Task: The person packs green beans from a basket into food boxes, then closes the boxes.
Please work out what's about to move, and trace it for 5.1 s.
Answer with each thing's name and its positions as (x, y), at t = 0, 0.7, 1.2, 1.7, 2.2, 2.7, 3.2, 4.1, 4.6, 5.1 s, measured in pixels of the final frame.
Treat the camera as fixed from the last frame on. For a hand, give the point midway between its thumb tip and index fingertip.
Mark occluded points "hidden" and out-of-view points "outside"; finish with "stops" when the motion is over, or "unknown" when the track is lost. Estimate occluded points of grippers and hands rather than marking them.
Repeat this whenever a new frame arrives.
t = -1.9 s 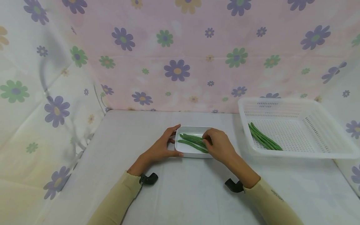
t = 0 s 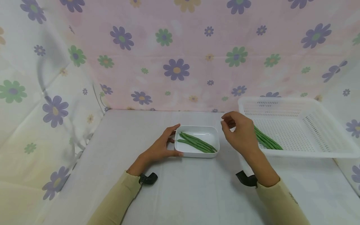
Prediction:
green bean: (266, 137) (266, 137) (266, 137) (266, 137) (266, 137) (262, 136) (262, 136) (264, 131) (263, 125) (259, 122)
right hand: (219, 121) (247, 115) (254, 121) (260, 127) (258, 133) (257, 136) (257, 136) (261, 132) (261, 127) (257, 126)

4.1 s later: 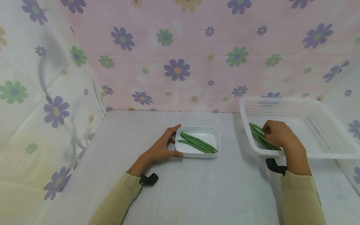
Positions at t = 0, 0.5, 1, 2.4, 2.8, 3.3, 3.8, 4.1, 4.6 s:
green bean: (265, 131) (264, 125) (260, 123) (207, 129) (203, 129) (199, 134) (198, 139) stops
right hand: (262, 132) (262, 128) (258, 126) (204, 131) (200, 132) (196, 136) (197, 140) (197, 141) (204, 136)

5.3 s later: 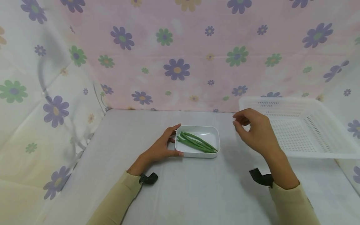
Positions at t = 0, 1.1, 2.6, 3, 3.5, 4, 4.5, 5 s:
green bean: (265, 136) (265, 136) (264, 137) (264, 137) (263, 133) (264, 128) (261, 124) (252, 123)
right hand: (232, 121) (261, 123) (260, 138) (260, 139) (261, 135) (262, 130) (258, 126) (250, 126)

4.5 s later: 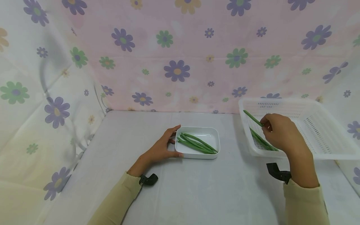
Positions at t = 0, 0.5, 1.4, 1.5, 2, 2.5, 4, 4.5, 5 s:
green bean: (260, 124) (251, 124) (226, 125) (224, 126) (211, 128) (204, 134) (200, 140) stops
right hand: (258, 127) (249, 126) (224, 127) (222, 128) (208, 131) (201, 137) (199, 143) (207, 135) (228, 122)

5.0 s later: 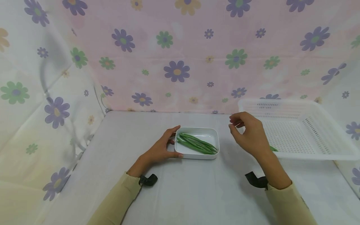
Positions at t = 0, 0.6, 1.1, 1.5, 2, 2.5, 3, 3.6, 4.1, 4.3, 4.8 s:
green bean: (262, 140) (262, 140) (262, 140) (262, 140) (262, 140) (260, 140) (261, 139) (263, 136) (264, 128) (264, 127) (259, 122)
right hand: (227, 123) (245, 116) (254, 119) (257, 127) (257, 136) (257, 141) (259, 141) (261, 137) (263, 131) (262, 129) (256, 124)

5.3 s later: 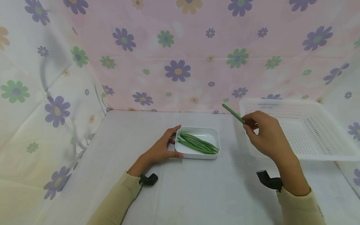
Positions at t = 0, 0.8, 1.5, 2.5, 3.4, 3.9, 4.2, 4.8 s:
green bean: (242, 121) (211, 129) (200, 138) (200, 141) stops
right hand: (239, 124) (208, 132) (198, 141) (200, 142) (226, 124) (245, 115) (251, 115) (253, 120)

